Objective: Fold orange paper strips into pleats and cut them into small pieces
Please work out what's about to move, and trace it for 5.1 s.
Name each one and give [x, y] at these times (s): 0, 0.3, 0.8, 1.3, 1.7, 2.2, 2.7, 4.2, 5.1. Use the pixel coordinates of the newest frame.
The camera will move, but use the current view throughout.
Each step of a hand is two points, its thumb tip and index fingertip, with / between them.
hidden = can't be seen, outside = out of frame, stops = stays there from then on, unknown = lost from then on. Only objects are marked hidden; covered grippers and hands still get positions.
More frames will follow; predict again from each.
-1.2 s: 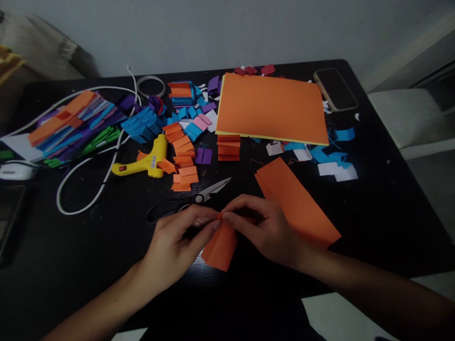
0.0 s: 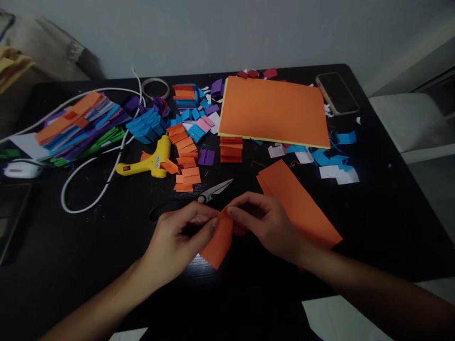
creased orange paper strip: [223, 231] [229, 225] [228, 225] [233, 232] [236, 233] [232, 235] [235, 232] [221, 250] [228, 247]
left hand: [217, 220]/[221, 222] [197, 197]/[210, 202] [213, 215]/[210, 206] [205, 225]/[228, 220] [203, 246]/[240, 251] [211, 251]/[225, 264] [210, 239]/[222, 242] [215, 213]/[211, 212] [204, 235]/[226, 237]
right hand: [225, 211]/[225, 214] [231, 211]/[221, 195] [229, 211]/[229, 202] [228, 216]/[218, 205] [227, 217]/[218, 207] [229, 217]/[217, 209] [230, 219]/[220, 209] [234, 240]/[217, 230] [236, 211]/[218, 227]

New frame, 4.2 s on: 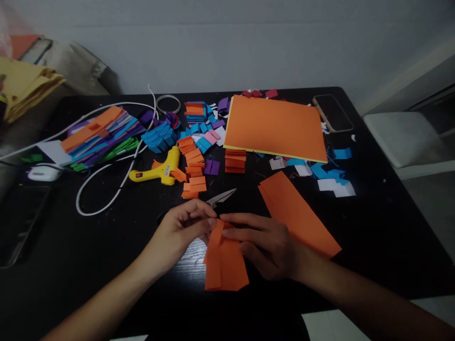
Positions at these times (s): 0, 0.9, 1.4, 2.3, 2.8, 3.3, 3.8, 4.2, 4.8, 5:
creased orange paper strip: [225, 256] [232, 253] [221, 264] [225, 252] [228, 261] [235, 267] [234, 261] [231, 247] [225, 222] [224, 221]
left hand: [220, 220]/[216, 219] [209, 241]/[229, 244] [206, 242]/[216, 249] [218, 253]/[218, 253] [211, 248]/[217, 249] [213, 246]/[219, 250] [214, 244]/[219, 247] [215, 239]/[219, 236] [222, 226]/[220, 223] [221, 224]/[218, 223]
right hand: [238, 246]/[222, 236] [241, 219]/[222, 233] [225, 283]/[225, 249] [226, 254]/[229, 247] [231, 245]/[229, 250] [231, 250]/[230, 253] [235, 248]/[235, 252] [230, 243]/[232, 238] [227, 232]/[228, 223] [227, 228]/[228, 221]

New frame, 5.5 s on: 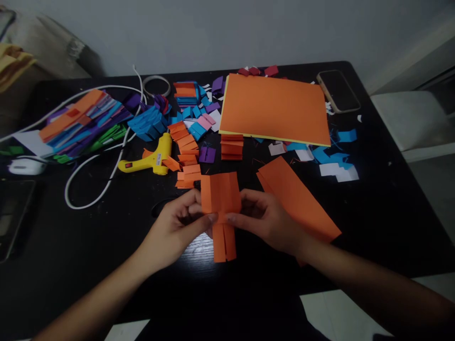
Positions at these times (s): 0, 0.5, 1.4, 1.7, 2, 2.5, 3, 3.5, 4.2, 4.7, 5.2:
creased orange paper strip: [223, 213] [224, 214] [223, 214] [222, 215] [221, 213] [220, 206] [218, 205] [218, 205] [228, 192] [215, 206] [219, 220]
left hand: [220, 214]/[215, 216] [221, 214]/[216, 218] [219, 215]/[215, 216] [221, 218]/[214, 217] [220, 216]/[215, 211] [222, 216]/[220, 209] [220, 214]/[217, 212] [218, 220]/[216, 214] [207, 206]/[203, 196] [223, 219]/[219, 213] [211, 210]/[210, 204]
right hand: [223, 220]/[222, 209] [223, 223]/[218, 206] [222, 219]/[221, 211] [222, 218]/[222, 214] [223, 222]/[221, 209] [223, 219]/[227, 200] [224, 217]/[228, 201] [230, 202]/[232, 216] [234, 198]/[234, 202] [225, 213]/[229, 209] [227, 212]/[225, 205]

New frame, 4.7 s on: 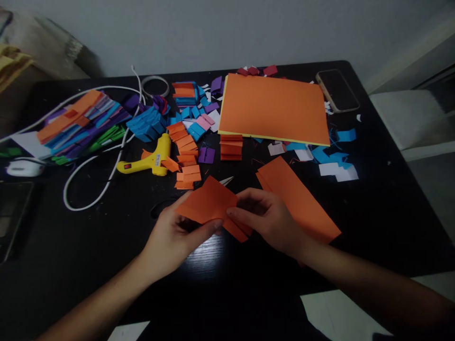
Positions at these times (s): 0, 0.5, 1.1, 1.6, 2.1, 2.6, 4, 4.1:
creased orange paper strip: [215, 207] [219, 221] [220, 221] [220, 222] [218, 224] [216, 223] [218, 231] [219, 231]
left hand: [223, 220]/[219, 214] [210, 211]/[210, 205] [207, 210]/[216, 213] [215, 217]/[216, 213] [215, 212]/[211, 213] [205, 202]/[198, 204] [211, 218]/[212, 224] [208, 216]/[209, 222]
right hand: [225, 214]/[228, 209] [227, 213]/[224, 205] [231, 209]/[226, 208] [223, 217]/[224, 209] [221, 224]/[223, 214] [222, 222]/[226, 215] [220, 230]/[218, 217] [221, 228]/[218, 216]

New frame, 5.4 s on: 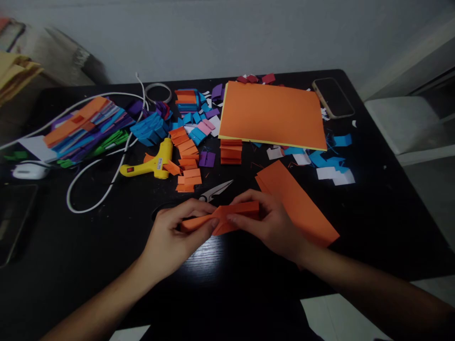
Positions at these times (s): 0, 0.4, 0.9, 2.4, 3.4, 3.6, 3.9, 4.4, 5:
creased orange paper strip: [223, 218] [220, 220] [221, 222] [221, 216] [225, 234] [223, 226] [222, 226] [223, 230] [223, 232]
right hand: [227, 217]/[229, 209] [233, 212]/[226, 210] [224, 218]/[223, 214] [223, 218]/[224, 213] [230, 217]/[226, 215] [224, 221]/[225, 208] [222, 220]/[221, 211] [224, 218]/[223, 216] [224, 219]/[221, 218]

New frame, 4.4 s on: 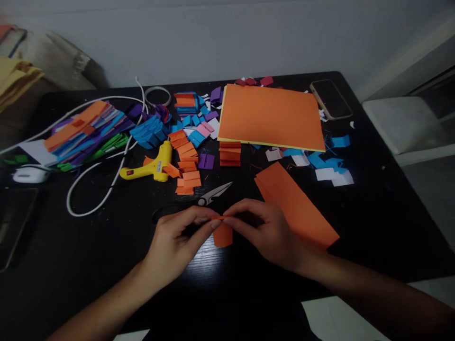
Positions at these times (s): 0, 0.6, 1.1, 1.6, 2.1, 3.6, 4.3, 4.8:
creased orange paper strip: [223, 232] [223, 234] [223, 230] [228, 224] [227, 227] [229, 234] [217, 232] [216, 230]
left hand: [218, 220]/[220, 220] [215, 220]/[220, 223] [213, 218]/[214, 223] [214, 219]/[216, 223] [215, 218]/[217, 222] [218, 224]/[217, 233] [215, 216]/[215, 224] [216, 217]/[218, 216]
right hand: [223, 220]/[222, 218] [223, 221]/[221, 221] [219, 229]/[219, 212] [228, 216]/[222, 215] [226, 220]/[221, 219] [222, 217]/[220, 220] stops

